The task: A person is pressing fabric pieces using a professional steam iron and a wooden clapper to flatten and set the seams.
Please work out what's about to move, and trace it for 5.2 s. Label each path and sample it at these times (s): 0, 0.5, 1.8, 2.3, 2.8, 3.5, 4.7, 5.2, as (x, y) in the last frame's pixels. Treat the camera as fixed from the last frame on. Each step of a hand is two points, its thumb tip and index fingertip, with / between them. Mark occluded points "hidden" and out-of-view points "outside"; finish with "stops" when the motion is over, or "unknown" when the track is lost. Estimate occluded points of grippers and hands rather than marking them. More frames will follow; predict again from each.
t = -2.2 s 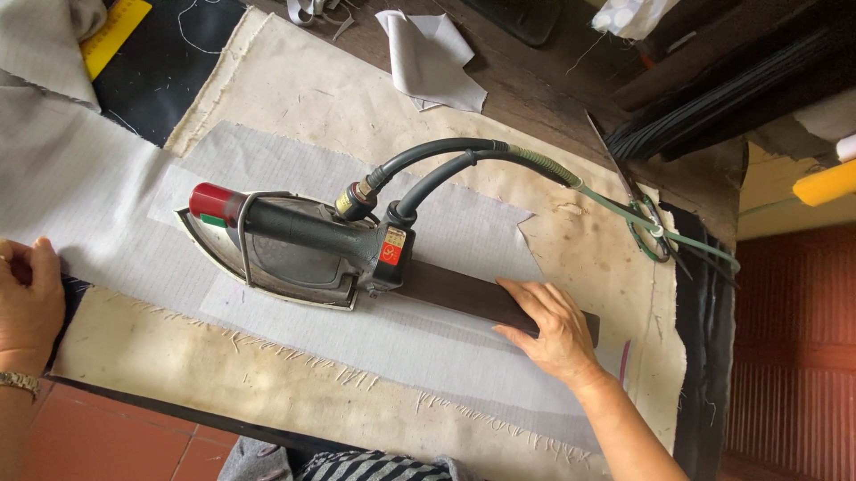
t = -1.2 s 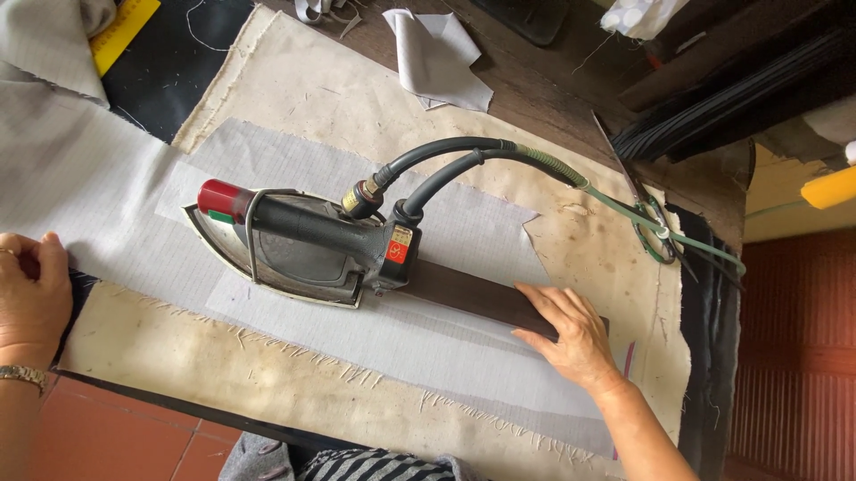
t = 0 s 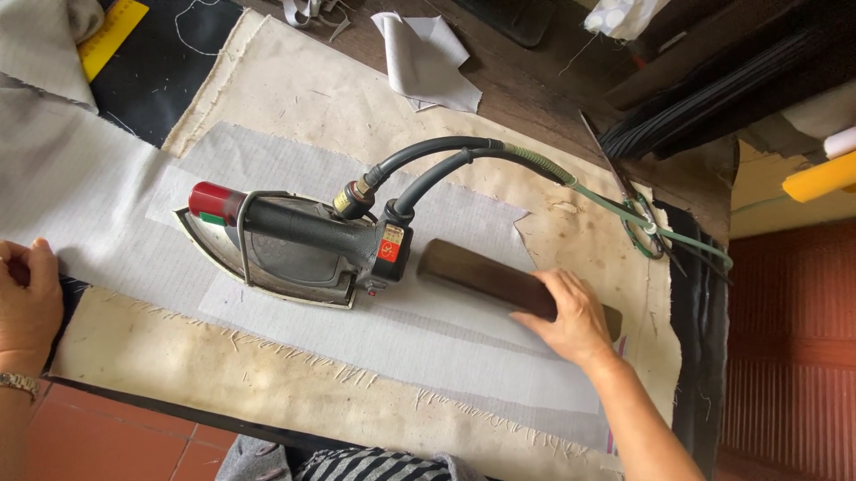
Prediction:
dark wooden clapper block: (519, 291) (493, 296) (515, 342) (515, 314) (494, 296) (494, 335) (496, 300) (491, 303)
right hand: (510, 315)/(531, 278) (479, 318)/(497, 281) (518, 368)/(518, 316) (517, 338)/(525, 294) (485, 317)/(497, 279) (492, 358)/(500, 318) (488, 320)/(500, 282) (481, 325)/(491, 284)

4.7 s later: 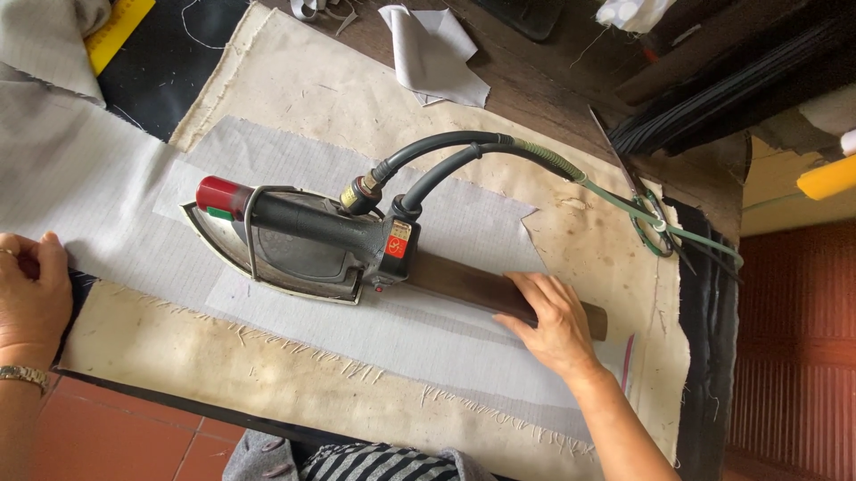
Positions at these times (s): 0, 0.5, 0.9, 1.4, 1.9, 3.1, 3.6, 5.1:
dark wooden clapper block: (503, 295) (498, 298) (510, 330) (527, 314) (525, 304) stops
steam iron with red-tipped black handle: (304, 239) (304, 239) (304, 239) (304, 239) (304, 239) (304, 233) (308, 238) (206, 187)
left hand: (49, 235)/(45, 265) (50, 233)/(46, 262) (50, 233)/(45, 260) (53, 234)/(47, 263) (65, 237)/(54, 262) (49, 200)/(61, 179) (98, 190)/(118, 162) (1, 189)/(13, 174)
right hand: (496, 316)/(508, 277) (489, 321)/(499, 279) (506, 351)/(516, 307) (534, 322)/(535, 294) (458, 255)/(454, 224) (247, 235)/(305, 220) (248, 243)/(310, 221) (129, 155)/(156, 116)

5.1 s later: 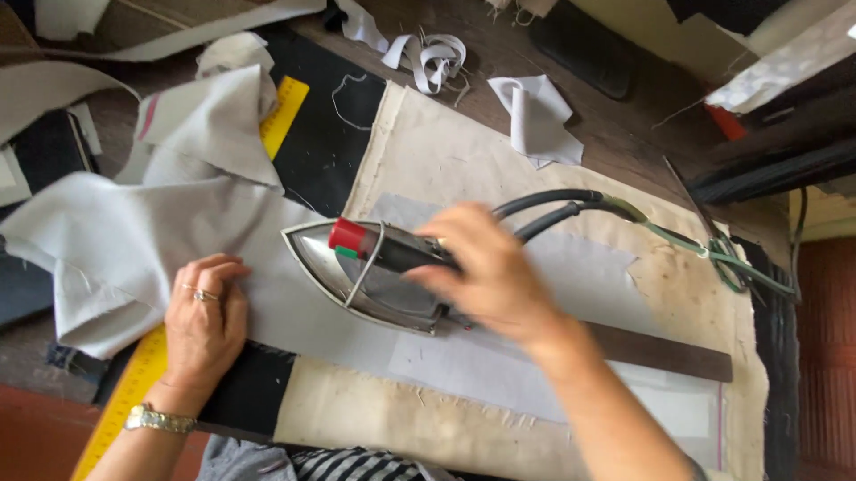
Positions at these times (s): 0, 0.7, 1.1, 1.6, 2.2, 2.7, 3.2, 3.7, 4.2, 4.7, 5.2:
dark wooden clapper block: (629, 347) (636, 354) (602, 355) (563, 360) (562, 341) (558, 325) (555, 330) (588, 367) (560, 369) (582, 360) (573, 342)
left hand: (229, 289)/(243, 276) (212, 315)/(202, 342) (193, 310)/(190, 337) stops
right hand: (414, 277)/(424, 239) (637, 376)/(644, 339) (598, 376)/(615, 339) (560, 383)/(570, 338) (571, 358)/(565, 321) (552, 350)/(562, 309) (550, 356)/(561, 316) (580, 389)/(588, 349) (552, 391)/(563, 350) (587, 385)/(578, 338) (569, 365)/(576, 323)

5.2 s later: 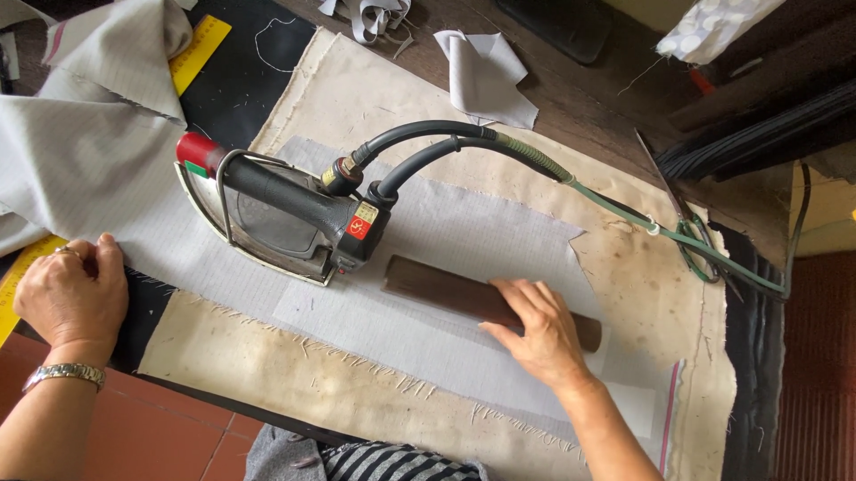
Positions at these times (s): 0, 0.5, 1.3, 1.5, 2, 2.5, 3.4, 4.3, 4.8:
dark wooden clapper block: (492, 305) (466, 314) (473, 277) (472, 280) (476, 323) (481, 332) (480, 284) (470, 312) (490, 328)
right hand: (481, 327)/(492, 282) (452, 335)/(465, 291) (463, 299)/(473, 258) (462, 304)/(473, 261) (466, 347)/(477, 302) (476, 353)/(478, 306) (477, 307)/(488, 266) (471, 337)/(478, 291) (493, 354)/(497, 305)

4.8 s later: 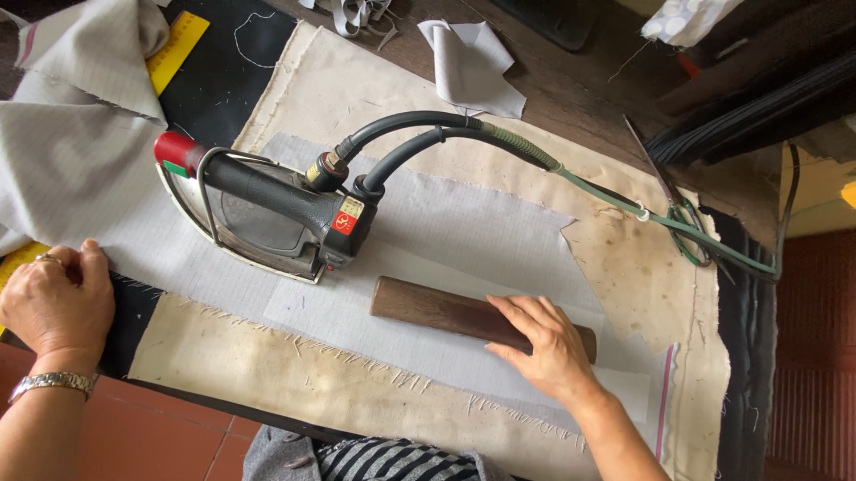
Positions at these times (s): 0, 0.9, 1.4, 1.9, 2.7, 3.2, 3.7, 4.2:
dark wooden clapper block: (483, 321) (473, 280) (464, 290) (497, 339) (496, 301) (465, 276) (466, 311) (530, 331)
right hand: (487, 346)/(490, 297) (472, 304)/(489, 266) (462, 316)/(479, 274) (498, 364)/(509, 321) (487, 324)/(507, 283) (457, 298)/(476, 260) (467, 337)/(474, 294) (525, 353)/(537, 312)

